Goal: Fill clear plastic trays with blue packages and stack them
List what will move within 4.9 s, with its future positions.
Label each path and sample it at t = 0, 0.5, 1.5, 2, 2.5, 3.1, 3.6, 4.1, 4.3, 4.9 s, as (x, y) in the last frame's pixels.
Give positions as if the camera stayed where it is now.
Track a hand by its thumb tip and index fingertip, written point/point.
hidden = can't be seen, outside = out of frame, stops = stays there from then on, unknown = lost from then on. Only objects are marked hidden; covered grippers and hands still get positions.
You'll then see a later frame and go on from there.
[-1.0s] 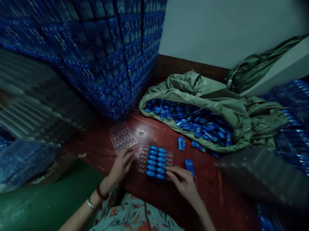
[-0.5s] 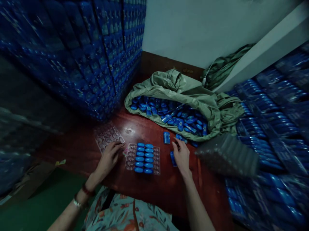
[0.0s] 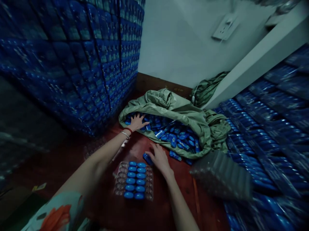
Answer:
small blue package: hidden hidden hidden (119, 159) (122, 162) (126, 157) (127, 156) (125, 159) stops
small blue package: hidden hidden hidden (118, 150) (118, 150) (118, 150) (118, 150) (118, 150) (118, 151) (110, 158)
small blue package: hidden hidden hidden hidden hidden hidden hidden (151, 158) (157, 157) (163, 186)
left hand: (149, 122)/(145, 114) (144, 139)/(145, 134) (128, 151)/(132, 143) (118, 157)/(120, 153) (117, 164)/(123, 156) (124, 161)/(128, 160) (125, 160)/(130, 159) (114, 151)/(116, 146) (115, 156)/(118, 150) (108, 163)/(111, 155)
right hand: (149, 150)/(151, 143) (147, 135)/(149, 131) (146, 150)/(146, 145) (156, 173)/(153, 166) (154, 173)/(151, 165) (154, 171)/(148, 166) (155, 157)/(152, 154) (151, 160)/(150, 151) (156, 161)/(156, 153) (164, 183)/(167, 177)

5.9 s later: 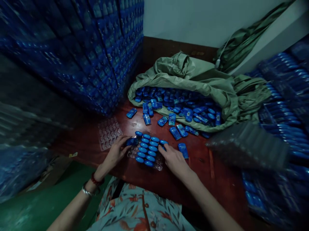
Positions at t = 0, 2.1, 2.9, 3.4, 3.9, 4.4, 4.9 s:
small blue package: (131, 113) (131, 113) (117, 140) (131, 142) (133, 141) stops
small blue package: (147, 119) (145, 112) (161, 153) (159, 148) stops
small blue package: hidden hidden (162, 121) (162, 121) (162, 121) (161, 119) (126, 127)
small blue package: (175, 133) (175, 133) (175, 133) (175, 133) (175, 133) (172, 132) (168, 159)
right hand: (167, 153)/(157, 146) (147, 118)/(146, 113) (167, 158)/(161, 153) (165, 153)/(156, 151) (168, 150)/(162, 142) (172, 134)/(172, 128) (171, 161)/(172, 157)

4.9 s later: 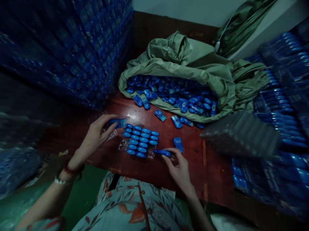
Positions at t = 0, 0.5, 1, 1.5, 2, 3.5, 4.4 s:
small blue package: (116, 123) (120, 144) (125, 140) stops
small blue package: (162, 153) (151, 147) (151, 146) stops
small blue package: (145, 102) (145, 102) (145, 102) (145, 102) (146, 103) (123, 144) (123, 144)
small blue package: (160, 116) (160, 116) (160, 116) (160, 116) (165, 125) (152, 149) (152, 149)
small blue package: (138, 101) (138, 101) (138, 101) (138, 101) (138, 101) (138, 101) (123, 114)
small blue package: (179, 144) (179, 144) (179, 144) (179, 144) (179, 144) (179, 144) (172, 160)
left hand: (118, 124)/(120, 118) (117, 147)/(123, 140) (119, 144)/(125, 140) (126, 130)/(122, 131) (146, 107)/(150, 107) (120, 150)/(128, 145) (122, 115)/(125, 108)
right hand: (165, 154)/(166, 150) (157, 151)/(149, 149) (155, 149)/(149, 147) (167, 125)/(165, 122) (164, 128)/(164, 121) (153, 152)/(147, 147) (168, 155)/(171, 149)

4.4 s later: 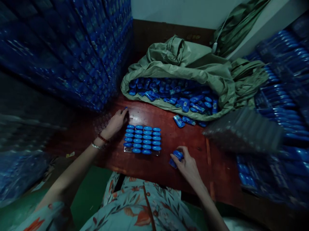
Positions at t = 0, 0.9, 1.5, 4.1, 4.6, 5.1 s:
clear plastic tray: (142, 139) (142, 139) (142, 139) (145, 130) (144, 127) (144, 126)
small blue package: (127, 116) (117, 159) (122, 155) (130, 139) (127, 137) (129, 138)
small blue package: (176, 158) (166, 165) (155, 155) (157, 141) (157, 140) (157, 138)
left hand: (125, 117)/(127, 109) (118, 161)/(120, 152) (119, 156)/(125, 149) (129, 144)/(136, 140) (125, 137)/(130, 133) (127, 140)/(134, 138)
right hand: (172, 154)/(174, 148) (167, 167)/(167, 156) (156, 156)/(157, 150) (167, 141)/(156, 138) (159, 140)/(156, 135) (159, 139)/(155, 135)

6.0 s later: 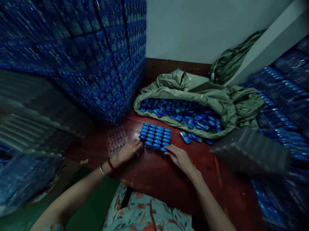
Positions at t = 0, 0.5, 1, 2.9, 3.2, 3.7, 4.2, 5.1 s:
clear plastic tray: (154, 137) (155, 137) (155, 136) (156, 137) (155, 137) (155, 137) (155, 137) (148, 122)
clear plastic tray: hidden hidden hidden (142, 106) (142, 106) (142, 106) (132, 121) (113, 137)
green sack of blue packages: (196, 104) (196, 104) (196, 104) (219, 100) (217, 98) (210, 98) (211, 100) (214, 99)
left hand: (137, 147)/(143, 146) (135, 149)/(142, 146) (138, 145)/(144, 145) (145, 131)/(139, 125) (149, 138)/(141, 126) (147, 113)/(147, 107) (130, 131)/(134, 128) (146, 130)/(153, 119)
right hand: (166, 151)/(162, 148) (166, 151)/(162, 148) (167, 150)/(163, 146) (205, 109)/(196, 105) (197, 102)/(190, 97) (179, 109)/(183, 103) (181, 108)/(183, 104) (182, 109)/(184, 104)

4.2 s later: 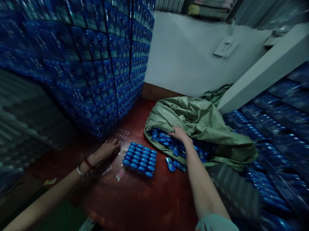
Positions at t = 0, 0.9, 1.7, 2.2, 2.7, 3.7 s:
clear plastic tray: (140, 159) (136, 142) (130, 130) (128, 123) stops
clear plastic tray: (98, 168) (98, 168) (98, 168) (98, 168) (62, 190) (85, 159)
clear plastic tray: (119, 139) (93, 158) (93, 158) (93, 158) (93, 162) (132, 186)
left hand: (115, 149)/(120, 146) (131, 151)/(140, 139) (131, 145)/(134, 129) (122, 136)/(123, 124) (87, 186)/(82, 172) (138, 206)/(143, 182)
right hand: (168, 132)/(171, 129) (169, 134)/(172, 129) (169, 133)/(172, 129) (165, 128)/(168, 120) (101, 175)/(101, 161) (179, 135)/(184, 135)

